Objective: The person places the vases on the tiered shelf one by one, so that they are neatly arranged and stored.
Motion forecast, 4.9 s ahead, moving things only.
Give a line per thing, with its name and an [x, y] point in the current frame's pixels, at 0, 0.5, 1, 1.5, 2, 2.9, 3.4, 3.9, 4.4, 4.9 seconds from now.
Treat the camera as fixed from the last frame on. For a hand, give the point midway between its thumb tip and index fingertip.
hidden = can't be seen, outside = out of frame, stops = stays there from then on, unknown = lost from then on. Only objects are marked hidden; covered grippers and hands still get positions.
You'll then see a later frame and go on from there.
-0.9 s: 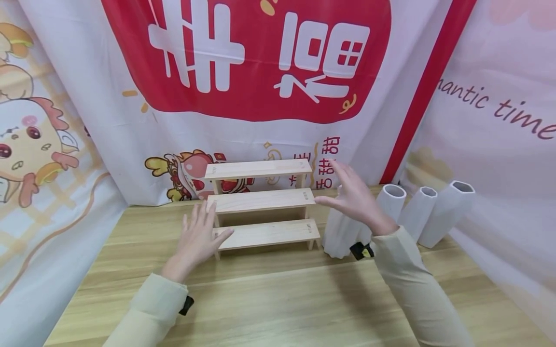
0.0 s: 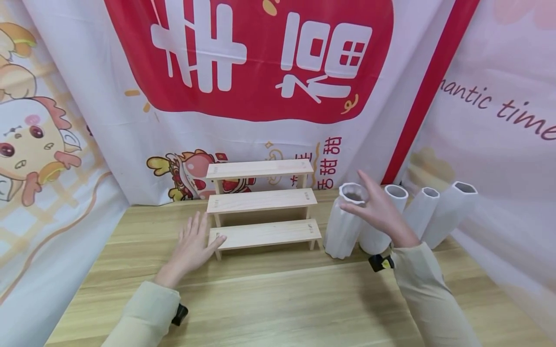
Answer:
white ribbed vase with scalloped rim: [345, 224] [345, 224] [345, 224] [345, 224] [346, 223] [349, 211] [332, 204] [299, 206] [271, 206] [249, 210]
left hand: [212, 223] [210, 227] [211, 232] [211, 235] unknown
right hand: [344, 186] [351, 192] [349, 196] [349, 195] [348, 196] [350, 180] [329, 172] [296, 174] [267, 174] [243, 178]

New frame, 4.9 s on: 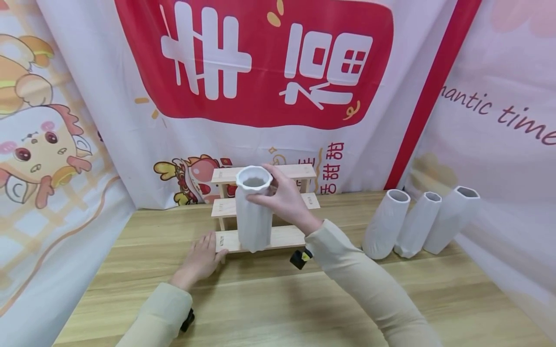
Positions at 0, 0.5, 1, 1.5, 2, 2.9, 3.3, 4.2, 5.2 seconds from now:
white ribbed vase with scalloped rim: [254, 211] [245, 215] stops
right hand: [248, 182] [238, 186] [235, 186] [236, 183] [237, 183] [243, 182] [259, 180] [296, 174] [345, 175]

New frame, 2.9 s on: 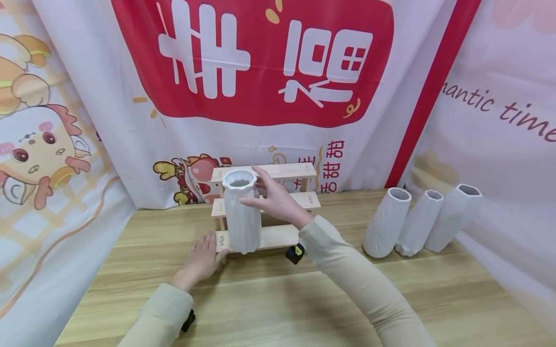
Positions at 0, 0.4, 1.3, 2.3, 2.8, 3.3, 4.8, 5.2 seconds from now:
right hand: [242, 181] [258, 180] [296, 173] [346, 174] [367, 174] [390, 177] [390, 195] [390, 195]

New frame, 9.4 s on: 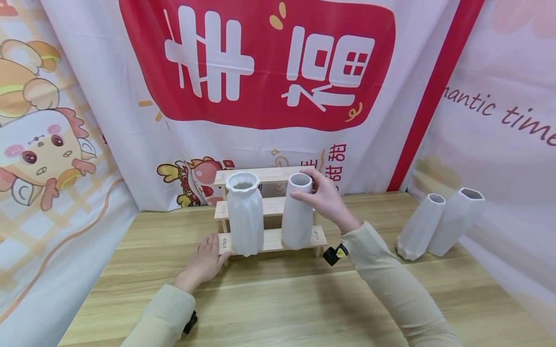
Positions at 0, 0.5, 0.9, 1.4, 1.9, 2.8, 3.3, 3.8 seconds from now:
right hand: [289, 183] [289, 181] [290, 181] [290, 181] [291, 180] [314, 177] [344, 182] [381, 185]

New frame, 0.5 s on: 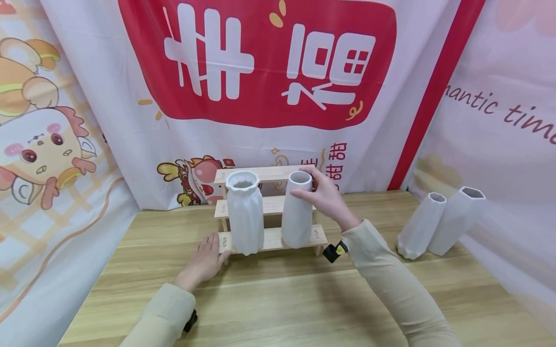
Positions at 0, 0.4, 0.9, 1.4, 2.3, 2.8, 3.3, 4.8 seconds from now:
right hand: [289, 180] [290, 180] [290, 180] [291, 179] [314, 176] [344, 181] [381, 185] [438, 197]

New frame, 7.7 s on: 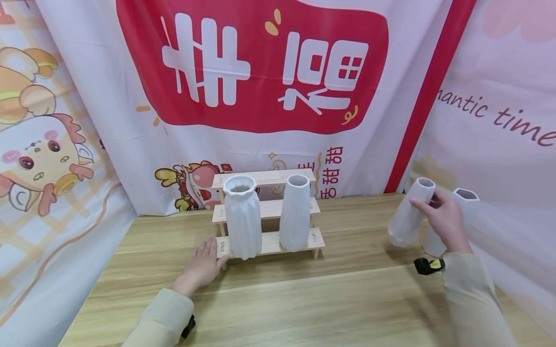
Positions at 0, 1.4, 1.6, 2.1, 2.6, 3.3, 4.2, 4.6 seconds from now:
slim white faceted vase: [411, 213] [351, 160] [342, 152] [313, 142] [288, 141] [263, 151] [244, 164] [243, 165]
right hand: [413, 194] [349, 137] [340, 129] [309, 121] [285, 120] [257, 130] [238, 150] [237, 152]

